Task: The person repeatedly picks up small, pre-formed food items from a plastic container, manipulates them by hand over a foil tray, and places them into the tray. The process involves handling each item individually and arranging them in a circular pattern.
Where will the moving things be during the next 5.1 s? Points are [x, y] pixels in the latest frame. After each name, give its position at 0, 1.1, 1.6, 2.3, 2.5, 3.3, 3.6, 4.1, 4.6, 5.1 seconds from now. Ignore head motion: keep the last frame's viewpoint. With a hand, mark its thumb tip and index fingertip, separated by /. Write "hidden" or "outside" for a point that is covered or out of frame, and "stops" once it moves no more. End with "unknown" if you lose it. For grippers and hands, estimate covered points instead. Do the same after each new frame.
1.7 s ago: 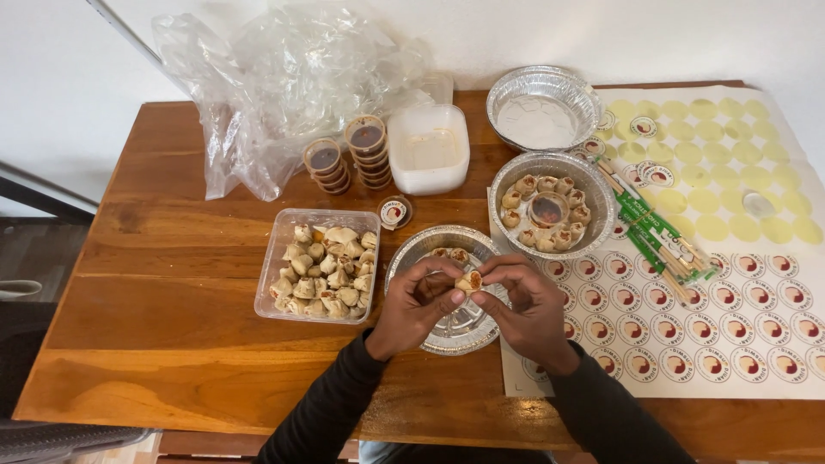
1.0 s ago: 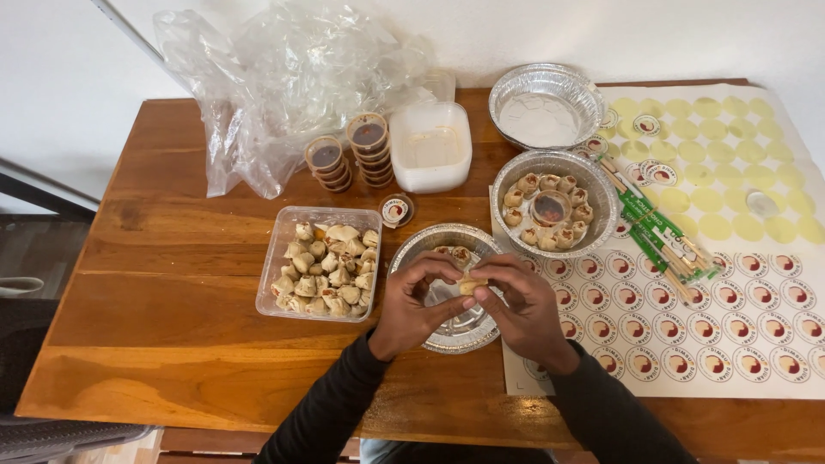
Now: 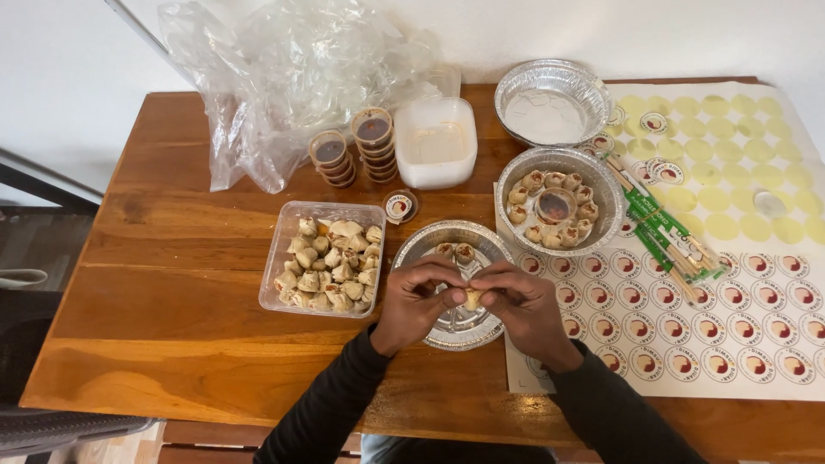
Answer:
small dumpling with red filling: [472, 299] [480, 274] [476, 274] [469, 281] [470, 279] [469, 280] [470, 282] [468, 281] [472, 283] [470, 274]
left hand: [469, 293]/[465, 283] [480, 294]/[471, 265] [478, 290]/[468, 267] [477, 293]/[469, 265] [478, 293]/[468, 266] [480, 293]/[472, 270] [479, 294]/[476, 273] [463, 292]/[466, 259] [470, 301]/[469, 272] [474, 293]/[467, 263]
right hand: [480, 296]/[470, 284] [482, 287]/[487, 263] [478, 286]/[486, 256] [469, 294]/[477, 278] [468, 295]/[476, 277] [465, 312]/[488, 281] [468, 316]/[489, 279] [482, 302]/[497, 271] [471, 296]/[485, 268] [474, 299]/[486, 278]

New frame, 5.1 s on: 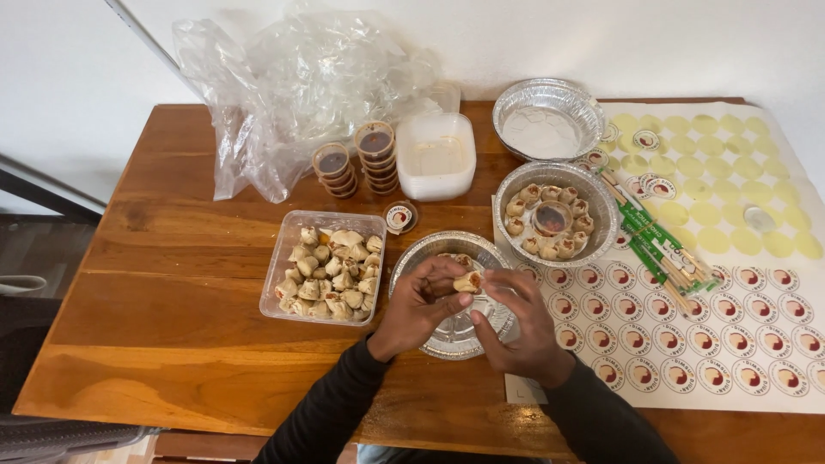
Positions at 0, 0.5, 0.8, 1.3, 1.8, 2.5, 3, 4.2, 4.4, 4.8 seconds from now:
small dumpling with red filling: [469, 282] [465, 280] [467, 280] [470, 293] [473, 298] [472, 299] [478, 280] [480, 272] hidden hidden
small dumpling with red filling: hidden hidden hidden hidden hidden hidden hidden hidden [320, 244] [477, 268]
left hand: [473, 301]/[466, 272] [474, 297]/[466, 271] [475, 295]/[469, 270] [466, 301]/[475, 278] [476, 301]/[471, 289] [471, 292]/[465, 291] [446, 267]/[442, 254] [321, 270]/[317, 258] [323, 248]/[318, 238] [483, 273]/[482, 254]
right hand: [473, 307]/[485, 286] [469, 311]/[482, 277] [473, 305]/[492, 271] [469, 312]/[469, 279] [478, 307]/[472, 283] [482, 302]/[472, 284] [472, 283]/[481, 281] [477, 280]/[480, 276] [480, 280]/[482, 270] [492, 275]/[486, 254]

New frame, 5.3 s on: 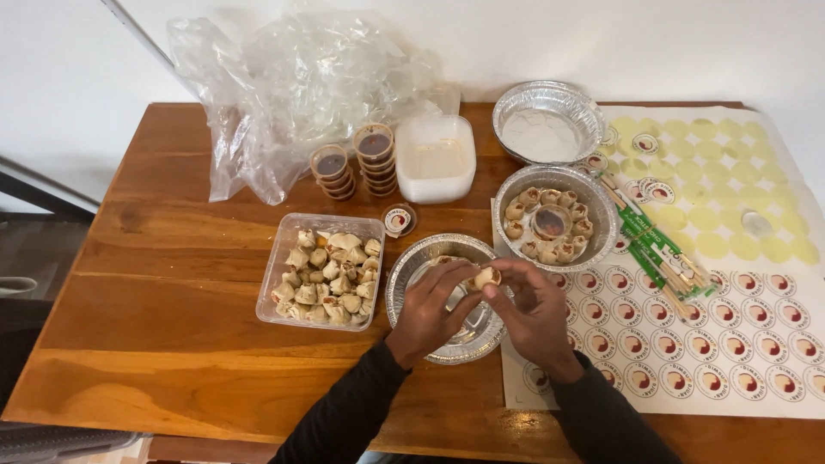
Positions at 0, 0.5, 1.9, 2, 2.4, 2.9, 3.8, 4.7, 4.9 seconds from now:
small dumpling with red filling: [487, 277] [485, 286] [482, 293] [482, 292] [480, 293] [477, 284] stops
left hand: [485, 292]/[478, 270] [482, 292]/[480, 276] [477, 286]/[479, 276] [482, 292]/[480, 277] [468, 277]/[475, 274] [469, 280]/[476, 267] [478, 286]/[473, 266] stops
right hand: [485, 291]/[488, 266] [488, 290]/[486, 272] [485, 297]/[484, 279] [484, 295]/[484, 278] [480, 297]/[481, 282] [483, 296]/[492, 267] [484, 305]/[506, 278] [475, 307]/[502, 277] [474, 308]/[497, 276]

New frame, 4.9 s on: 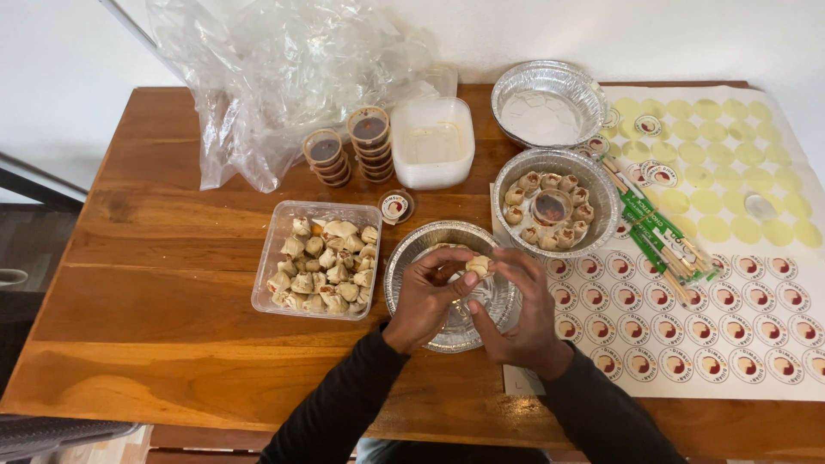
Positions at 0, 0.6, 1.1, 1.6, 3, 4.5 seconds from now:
left hand: [481, 275]/[475, 254] [473, 265]/[475, 248] [467, 256]/[476, 244] [470, 262]/[489, 257] [469, 265]/[475, 255] [482, 285]/[481, 260]
right hand: [474, 297]/[498, 264] [476, 296]/[497, 268] [482, 293]/[506, 265] [481, 283]/[496, 262] [476, 302]/[494, 279] [480, 284]/[480, 263]

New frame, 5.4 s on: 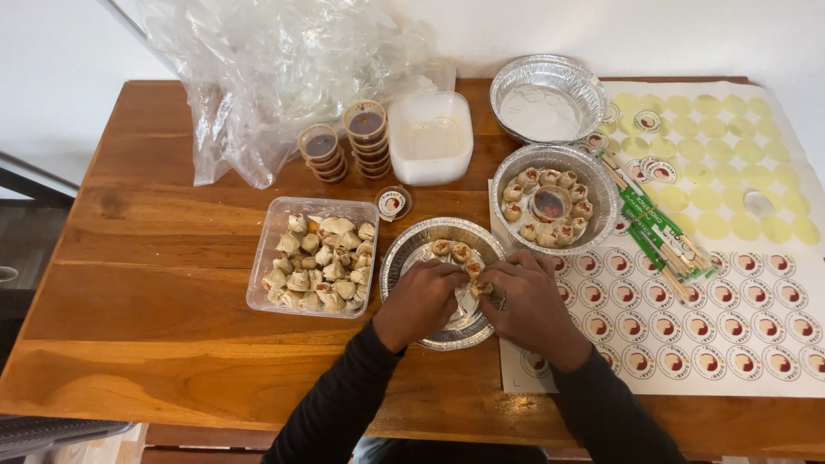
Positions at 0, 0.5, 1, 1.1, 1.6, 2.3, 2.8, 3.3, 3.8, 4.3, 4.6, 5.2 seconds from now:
small dumpling with red filling: hidden hidden hidden hidden hidden [365, 223] [470, 263] [473, 270] [478, 270] [473, 273] [481, 280] [478, 283]
left hand: [452, 294]/[468, 285] [455, 292]/[469, 281] [455, 279]/[465, 269] [411, 251]/[422, 242] [354, 249]/[352, 236] [368, 228]/[359, 215] [459, 261]/[462, 252] [456, 266]/[462, 260] [465, 274]/[470, 258] [471, 278]/[480, 251] [494, 294]/[482, 270] [493, 291]/[478, 265]
right hand: [481, 296]/[479, 287] [477, 289]/[479, 289] [477, 289]/[477, 288] [479, 286]/[479, 286] [474, 281]/[479, 281] [476, 293]/[502, 241] [467, 290]/[477, 253] [471, 280]/[473, 256] [481, 278]/[483, 255] [490, 272]/[490, 255] [502, 264]/[495, 245] [493, 276]/[489, 250]

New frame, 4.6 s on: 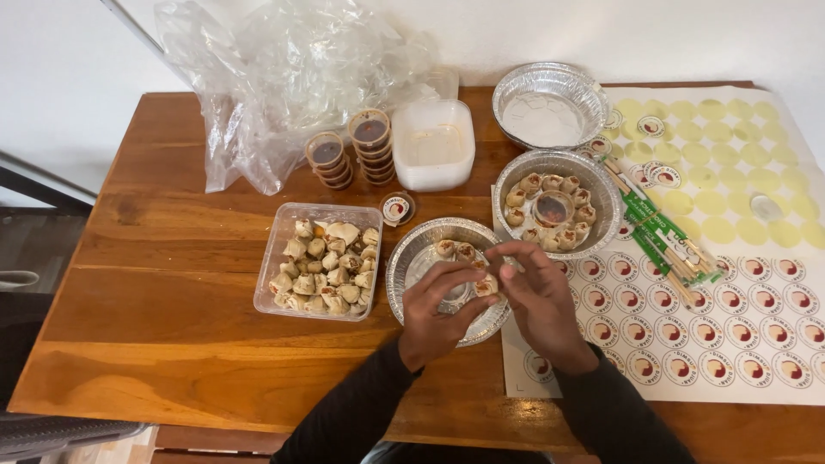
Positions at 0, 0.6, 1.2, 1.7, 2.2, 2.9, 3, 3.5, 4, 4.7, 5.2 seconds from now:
small dumpling with red filling: [485, 285] [482, 287] [480, 278] [482, 278] [479, 276] [474, 272] [471, 272] [482, 274] stops
left hand: [498, 299]/[485, 274] [496, 296]/[482, 270] [492, 289]/[473, 264] [484, 287]/[474, 273] [481, 283]/[474, 268] [474, 282]/[473, 258] [468, 281]/[473, 255] [472, 280]/[481, 251] [455, 266]/[476, 259] [477, 284]/[483, 257] [481, 291]/[467, 268]
right hand: [506, 269]/[499, 250] [497, 281]/[493, 255] [476, 289]/[483, 270] [481, 286]/[485, 267] [476, 289]/[481, 260] [510, 267]/[511, 228] [501, 277]/[499, 237] [484, 283]/[485, 265] [472, 292]/[486, 255] [483, 285]/[494, 263] [483, 284]/[489, 261]

